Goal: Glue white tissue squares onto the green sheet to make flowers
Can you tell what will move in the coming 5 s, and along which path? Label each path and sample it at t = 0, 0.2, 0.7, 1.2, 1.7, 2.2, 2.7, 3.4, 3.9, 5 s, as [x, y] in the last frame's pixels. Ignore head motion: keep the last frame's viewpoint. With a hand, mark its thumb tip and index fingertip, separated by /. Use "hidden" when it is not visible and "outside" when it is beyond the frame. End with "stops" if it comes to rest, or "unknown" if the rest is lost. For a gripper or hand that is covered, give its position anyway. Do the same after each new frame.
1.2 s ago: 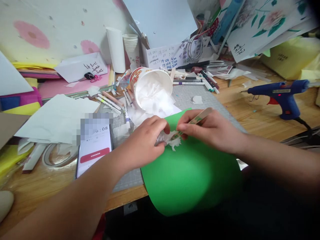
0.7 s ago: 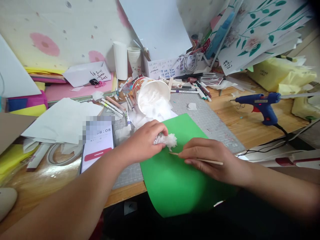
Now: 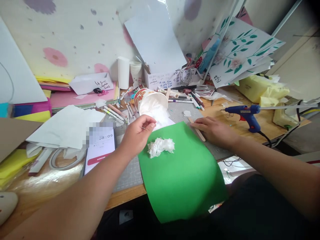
blue hot glue gun: [245, 114] [245, 114] [249, 113] [235, 131] [208, 166] [197, 174] [196, 175] [199, 175] [195, 177] [191, 177]
left hand: [158, 127]/[158, 126] [167, 152]/[168, 134] [172, 147]/[173, 142] [163, 140]/[168, 137] [170, 147]/[172, 145] [169, 144]/[171, 146] [169, 143]/[172, 142] stops
right hand: [202, 130]/[191, 126] [224, 123]/[217, 121] [247, 118]/[257, 119] unknown

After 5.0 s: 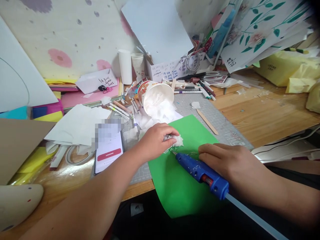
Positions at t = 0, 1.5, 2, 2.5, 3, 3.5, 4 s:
wooden craft stick: [207, 121] [207, 121] [207, 121] [207, 121] [207, 121] [204, 106] [227, 107]
blue hot glue gun: [202, 175] [209, 149] [214, 138] [264, 96] [265, 100] stops
left hand: [175, 139]/[179, 136] [175, 138]/[178, 137] [172, 133]/[177, 134] [204, 185]/[213, 185] [206, 182]/[210, 178] [184, 150]/[194, 146] [150, 111]/[149, 114]
right hand: [206, 162]/[211, 170] [217, 153]/[221, 157] [231, 140]/[228, 141] [253, 98]/[253, 96] [229, 123]/[224, 121] [217, 118]/[204, 117] [221, 118]/[216, 115]

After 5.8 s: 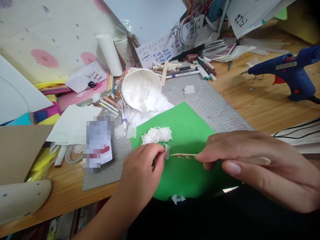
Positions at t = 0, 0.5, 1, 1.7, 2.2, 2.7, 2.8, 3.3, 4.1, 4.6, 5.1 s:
wooden craft stick: [220, 158] [224, 166] [222, 178] [205, 170] [197, 165] [196, 164] [195, 163] [193, 138] [194, 142] [195, 137] [202, 130]
white tissue square: [167, 152] [178, 163] [173, 156] [173, 150] [172, 149] [175, 146] [174, 145] [168, 142] [168, 144] [166, 140] [169, 136]
left hand: [161, 153]/[163, 156] [172, 169]/[180, 174] [165, 153]/[171, 156] [169, 165]/[175, 159] [167, 173]/[171, 159] [172, 176]/[174, 155] [173, 177]/[174, 153] [177, 181]/[179, 158] [168, 179]/[173, 171] [160, 149]/[161, 146] [161, 137]/[163, 142]
right hand: [224, 165]/[202, 161] [244, 187]/[219, 177] [236, 198]/[211, 188] unknown

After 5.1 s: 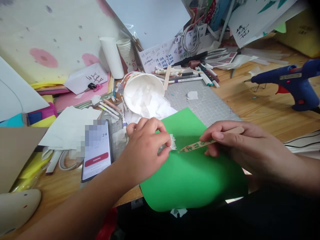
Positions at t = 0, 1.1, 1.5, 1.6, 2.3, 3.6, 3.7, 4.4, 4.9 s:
wooden craft stick: [211, 140] [204, 122] [201, 116] [200, 115] [201, 124] [200, 125] [200, 126] [206, 106] [199, 111]
white tissue square: hidden [162, 108] [181, 132] [181, 131] [182, 137] [166, 135] [167, 135] [164, 125] [162, 128]
white tissue square: hidden hidden hidden hidden hidden hidden hidden [179, 123] [187, 110]
left hand: [164, 144]/[166, 149] [161, 144]/[167, 146] [165, 142]/[167, 137] [166, 141]/[167, 130] [162, 129]/[167, 129] [162, 132]/[161, 143] [162, 132]/[161, 143] [156, 125]/[158, 132] [155, 124]/[158, 131]
right hand: [209, 134]/[204, 143] [160, 106]/[163, 108] [175, 131]/[183, 128] [175, 128]/[183, 127] [177, 133]/[182, 133] [173, 136]/[172, 137] [173, 135]/[172, 138] [183, 119]/[186, 118] [181, 119]/[174, 109]

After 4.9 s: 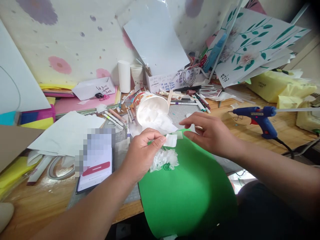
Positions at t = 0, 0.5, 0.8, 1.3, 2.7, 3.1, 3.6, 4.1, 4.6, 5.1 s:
wooden craft stick: [201, 130] [196, 133] [197, 134] [197, 143] [207, 125] [228, 185] [204, 202] [200, 196] [191, 157] [186, 135]
white tissue square: [170, 141] [177, 147] [177, 148] [172, 151] [172, 147] [171, 184] [174, 174] [174, 169] stops
white tissue square: [190, 129] hidden hidden hidden [179, 136] stops
left hand: [165, 137]/[166, 144] [172, 144]/[171, 153] [170, 144]/[171, 155] [170, 147]/[173, 155] [166, 145]/[167, 152] [163, 174]/[162, 183] [164, 172]/[165, 177] [166, 179]/[170, 177] [164, 182]/[173, 182] [151, 165]/[157, 160]
right hand: [185, 135]/[179, 126] [175, 145]/[172, 137] [177, 147]/[172, 139] [176, 150]/[172, 151] [197, 120]/[188, 126] [220, 191]/[210, 191] [199, 201]/[185, 192] [197, 198]/[183, 187] [203, 143]/[200, 146] [184, 137]/[184, 141]

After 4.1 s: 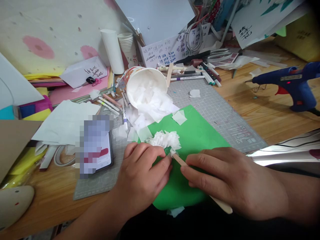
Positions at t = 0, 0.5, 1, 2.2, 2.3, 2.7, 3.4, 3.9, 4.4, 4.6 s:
wooden craft stick: [202, 183] [193, 140] [188, 116] [218, 195] [204, 188] [194, 182] [186, 133] [195, 125] [210, 117] [203, 142]
white tissue square: [179, 117] [179, 117] [178, 117] [177, 129] [177, 129] [177, 129] [176, 128] [173, 143] [168, 143] [167, 144]
left hand: [165, 163]/[170, 161] [162, 167]/[171, 167] [146, 152]/[151, 146] [159, 151]/[162, 155] [159, 151]/[162, 155] [162, 154]/[162, 160] [156, 152]/[160, 156] [168, 149]/[168, 139] [159, 147]/[159, 151] [163, 147]/[162, 151]
right hand: [198, 184]/[183, 173] [208, 123]/[203, 127] [185, 118]/[186, 122] [196, 198]/[190, 187] [187, 193]/[184, 181] [181, 180]/[179, 174] [185, 136]/[181, 133] [175, 140]/[180, 145] [192, 125]/[194, 145] [182, 152]/[179, 156]

